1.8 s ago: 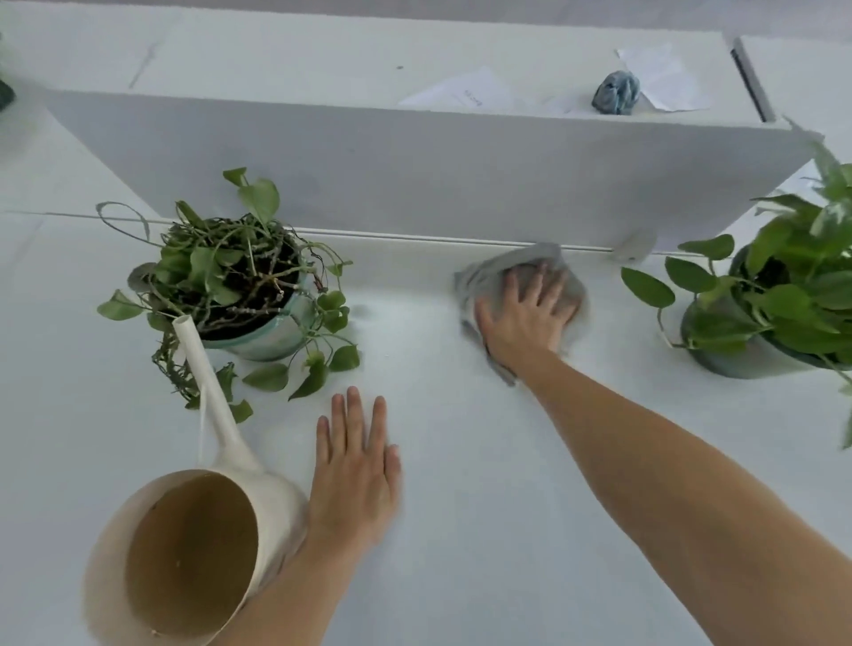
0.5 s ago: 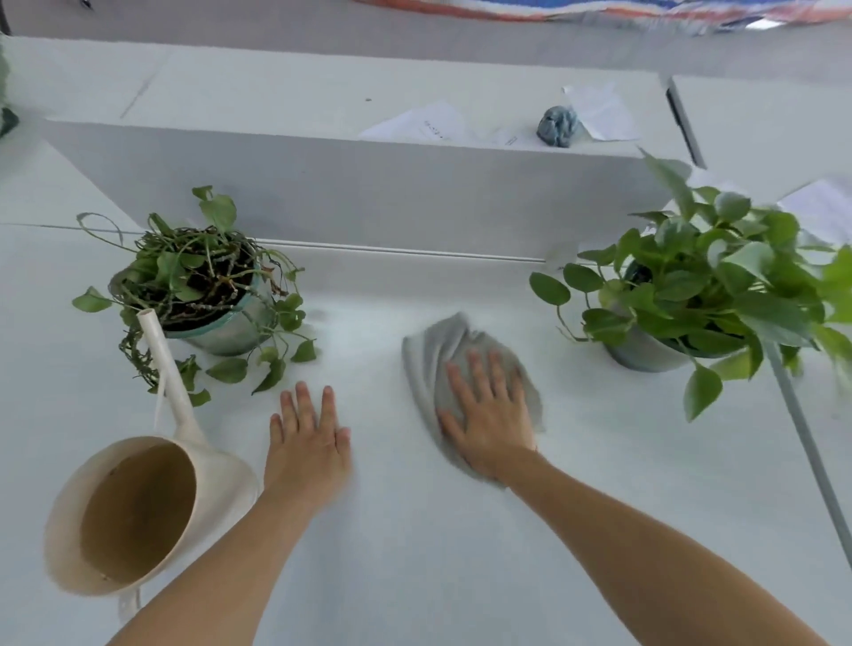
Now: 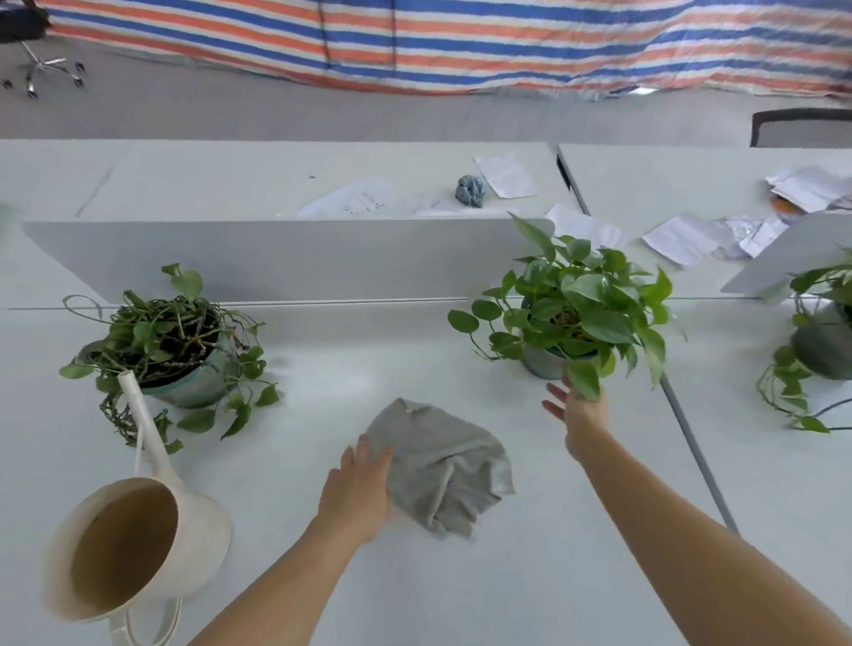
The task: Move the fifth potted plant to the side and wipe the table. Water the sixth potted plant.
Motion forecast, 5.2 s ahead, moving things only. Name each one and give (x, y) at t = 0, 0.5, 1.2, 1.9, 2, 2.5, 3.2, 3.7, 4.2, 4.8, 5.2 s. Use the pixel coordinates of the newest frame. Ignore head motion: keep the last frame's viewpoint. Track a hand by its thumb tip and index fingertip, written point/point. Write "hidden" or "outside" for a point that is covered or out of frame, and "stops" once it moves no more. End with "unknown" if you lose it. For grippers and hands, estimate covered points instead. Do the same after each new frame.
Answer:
gray cleaning cloth: (439, 466) (439, 466) (424, 474) (145, 599) stops
cream watering can: (137, 543) (137, 543) (137, 543) (141, 549) (144, 547) (133, 545) (147, 495) (193, 485) (166, 465) (204, 485) (188, 447)
lush broad-leaved potted plant: (570, 313) (540, 312) (477, 310) stops
left hand: (388, 479)/(390, 436) (411, 507)/(415, 466) (281, 460)/(269, 481) (56, 497)/(94, 481) (68, 512)/(111, 492) (67, 513)/(111, 493) (72, 467)/(114, 450) (116, 462)/(166, 437) (88, 431)/(120, 420) (127, 457)/(161, 445) (105, 422)/(144, 415)
right hand: (565, 376)/(560, 369) (549, 352)/(546, 351) (390, 480)/(392, 483) (133, 567)/(186, 547) (127, 587)/(173, 563) (136, 593)/(122, 592) (148, 525)/(141, 536) (207, 499)/(193, 518) (181, 473)/(178, 493) (222, 489)/(225, 509) (208, 453)/(205, 472)

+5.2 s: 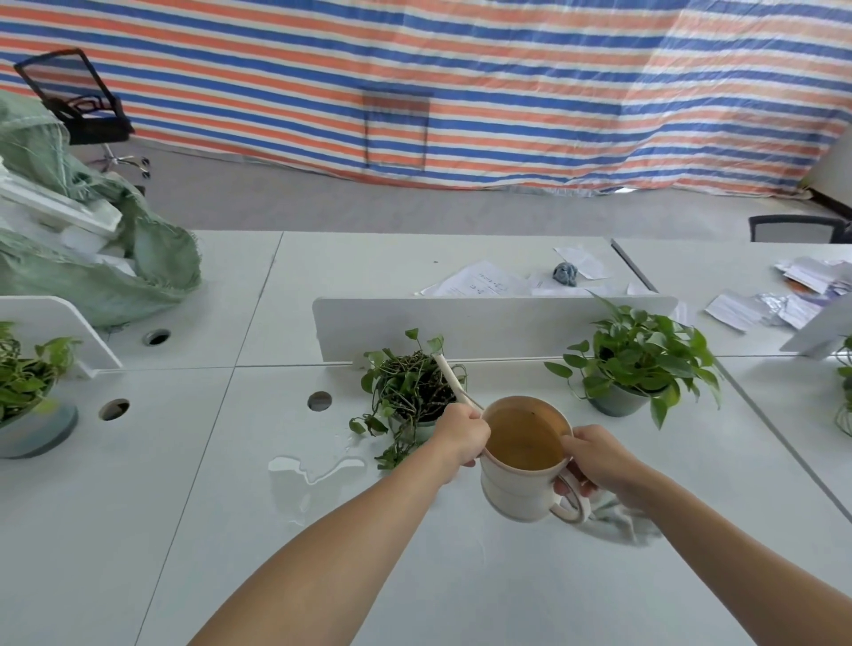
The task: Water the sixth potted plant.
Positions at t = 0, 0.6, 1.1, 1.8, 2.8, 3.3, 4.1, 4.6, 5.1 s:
cream watering can: (524, 453) (517, 482) (533, 453) (529, 480) (532, 485) (520, 463) (489, 480) (248, 509) (82, 541)
left hand: (478, 433)/(491, 430) (467, 450)/(474, 452) (489, 432)/(499, 433) (478, 449)/(487, 452) (485, 454)/(487, 453) (479, 435)/(484, 430) (439, 450)/(443, 449) (157, 483)/(168, 488) outside
right hand: (570, 449)/(557, 465) (560, 477)/(550, 492) (579, 447)/(567, 463) (573, 470)/(563, 490) (577, 477)/(569, 497) (569, 459)/(557, 477) (531, 484)/(517, 495) (248, 523)/(235, 532) (59, 566)/(66, 550)

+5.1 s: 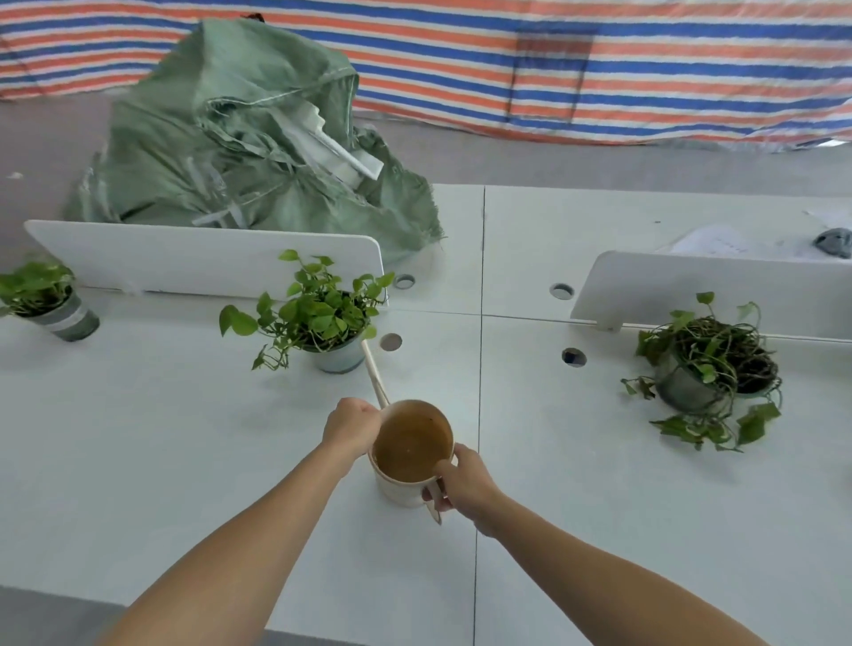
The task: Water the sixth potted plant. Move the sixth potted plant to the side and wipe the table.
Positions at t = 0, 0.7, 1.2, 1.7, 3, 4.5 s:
gray cleaning cloth: outside outside outside outside outside (763, 521)
cream watering can: (411, 450) (387, 454) stops
sparse viny potted plant: (708, 369) (708, 369) (708, 369) (709, 365) (742, 374) (846, 376)
left hand: (371, 414)/(374, 427) (484, 375)/(481, 387) (679, 388)/(692, 389) (687, 383)/(675, 373) (720, 382)/(717, 373) (534, 479)/(520, 463)
right hand: (441, 469)/(433, 456) (601, 448)/(581, 443) (824, 439)/(818, 440) outside/(849, 449) (826, 395)/(820, 403) (744, 539)/(734, 503)

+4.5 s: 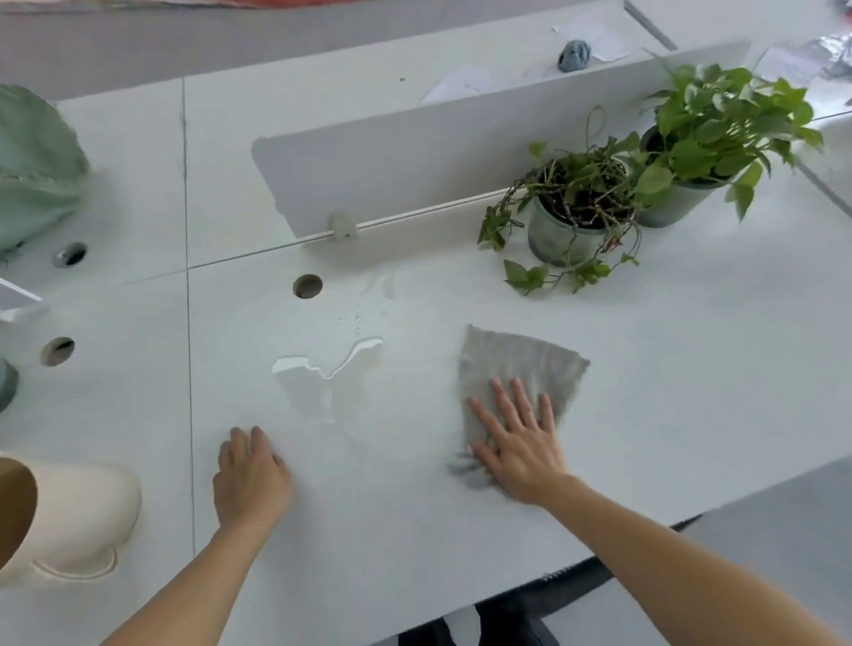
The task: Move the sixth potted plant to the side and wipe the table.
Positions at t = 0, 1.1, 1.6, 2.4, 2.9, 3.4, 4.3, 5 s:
gray cleaning cloth: (516, 393) (462, 413) (494, 278) (395, 281) (422, 330) (460, 386) (446, 408) (423, 364)
left hand: (264, 460)/(255, 443) (230, 430)/(221, 417) (228, 393)/(207, 381) (225, 388)/(203, 378) (226, 391)/(204, 375) (200, 456)/(190, 429) stops
right hand: (476, 436)/(478, 394) (402, 454)/(417, 401) (449, 276)/(475, 247) (333, 294)/(351, 258) (371, 335)/(373, 317) (423, 399)/(439, 384) (407, 400)/(420, 379) (370, 384)/(373, 355)

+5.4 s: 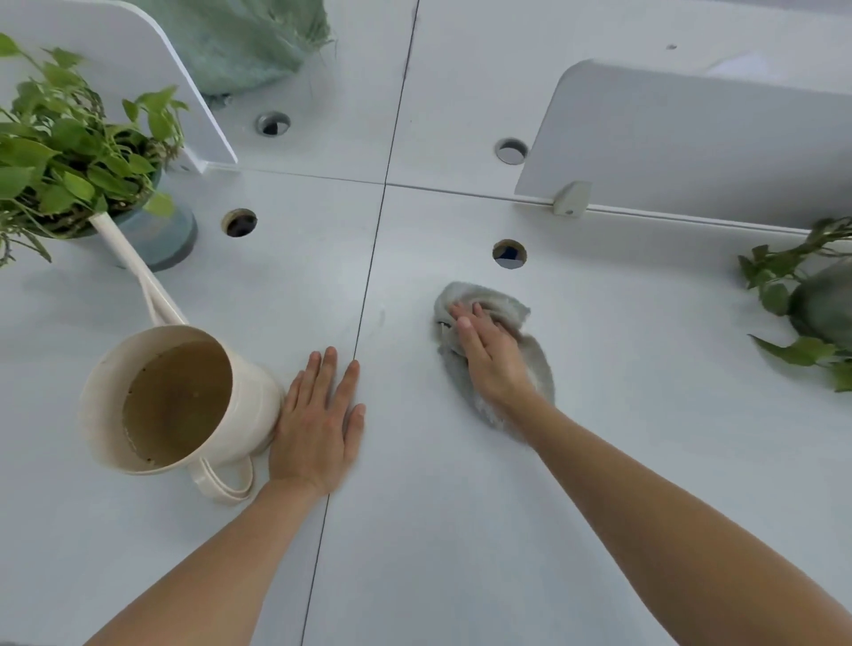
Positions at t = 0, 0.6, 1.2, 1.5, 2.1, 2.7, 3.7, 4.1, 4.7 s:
gray cleaning cloth: (493, 353) (445, 296) (506, 377) (520, 450) (446, 524) (519, 486) (652, 282) (453, 312) (515, 383)
left hand: (358, 399)/(349, 366) (354, 397)/(349, 361) (347, 397)/(338, 364) (343, 399)/(336, 365) (267, 533)/(286, 482) (345, 448)/(339, 404) (367, 383)/(339, 355) (371, 376)/(343, 352) (363, 378)/(336, 349)
right hand: (460, 319)/(447, 310) (397, 289)/(396, 254) (459, 384)/(451, 341) (464, 478)/(465, 424) (378, 618)/(382, 545) (460, 514)/(479, 455) (616, 250)/(646, 242) (405, 306)/(405, 261) (472, 392)/(473, 346)

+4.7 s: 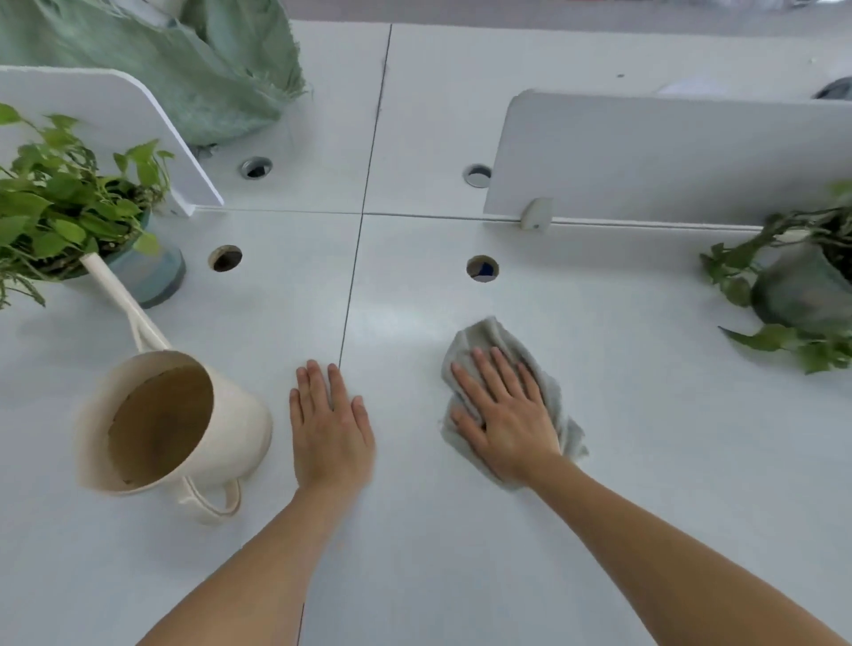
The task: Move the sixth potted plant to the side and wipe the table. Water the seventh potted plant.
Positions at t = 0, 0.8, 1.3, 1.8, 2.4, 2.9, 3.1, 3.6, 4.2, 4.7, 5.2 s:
gray cleaning cloth: (509, 400) (560, 546) (560, 546) (560, 546) (560, 546) (560, 546) (556, 553) (486, 570) (123, 518) (94, 533) (94, 533)
sparse viny potted plant: (803, 282) (803, 282) (803, 282) (745, 286) (604, 279) (627, 281) stops
left hand: (352, 400)/(327, 374) (499, 557)/(504, 575) (798, 380)/(795, 399) (835, 276)/(766, 255) (621, 278)/(579, 257) (496, 433)/(499, 446) (463, 488)/(456, 503) (311, 602)/outside outside outside (55, 416)/(95, 416)
right hand: (461, 407)/(460, 362) (711, 557)/(707, 582) outside outside (728, 287)/(685, 298) (674, 455)/(679, 487) (584, 577)/(602, 516) (517, 608)/(497, 612) (33, 592)/(27, 592) (143, 516)/(136, 544) (184, 475)/(181, 468)

